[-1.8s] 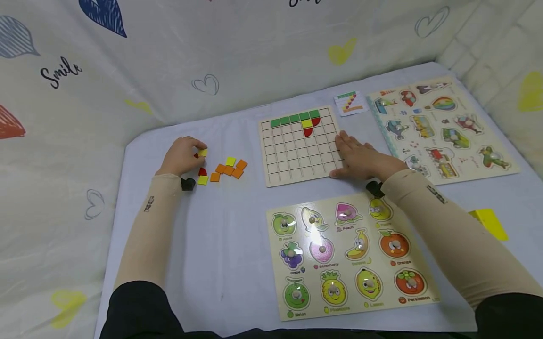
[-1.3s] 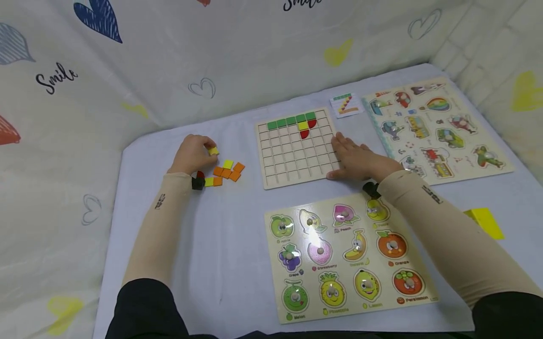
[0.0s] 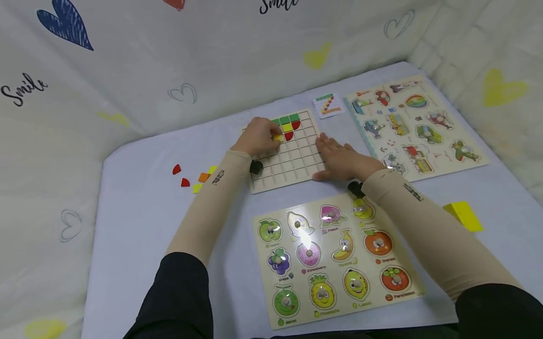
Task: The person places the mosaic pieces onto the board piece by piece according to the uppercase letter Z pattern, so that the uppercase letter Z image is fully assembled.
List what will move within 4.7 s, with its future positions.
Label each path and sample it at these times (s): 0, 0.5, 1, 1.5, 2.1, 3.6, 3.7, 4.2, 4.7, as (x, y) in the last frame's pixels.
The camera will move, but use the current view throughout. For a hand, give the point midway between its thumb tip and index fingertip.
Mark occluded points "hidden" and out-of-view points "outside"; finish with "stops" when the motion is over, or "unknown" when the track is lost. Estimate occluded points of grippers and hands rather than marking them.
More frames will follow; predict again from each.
red quarter-circle tile: (176, 169) (176, 169) (176, 169) (176, 168) (175, 167) (181, 163) (183, 162) (206, 154) (251, 147)
left hand: (287, 138) (287, 138) (257, 146) (226, 156) (180, 163) (189, 165) (191, 165) (215, 157) (261, 149)

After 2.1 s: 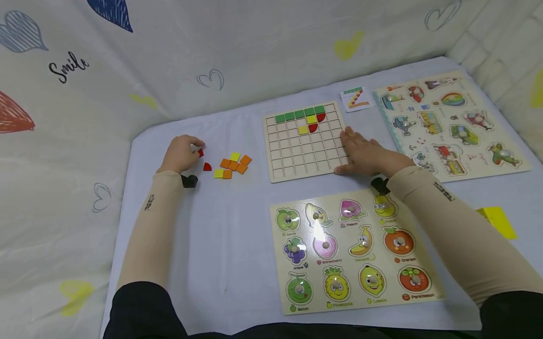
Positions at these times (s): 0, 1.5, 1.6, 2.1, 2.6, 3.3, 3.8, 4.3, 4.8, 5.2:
red quarter-circle tile: (200, 153) (206, 149) (208, 148) (231, 141) (276, 137) (303, 139) stops
left hand: (205, 149) (214, 152) (215, 151) (239, 145) (285, 140) (314, 140) (313, 141) (310, 139) (305, 139) (262, 147)

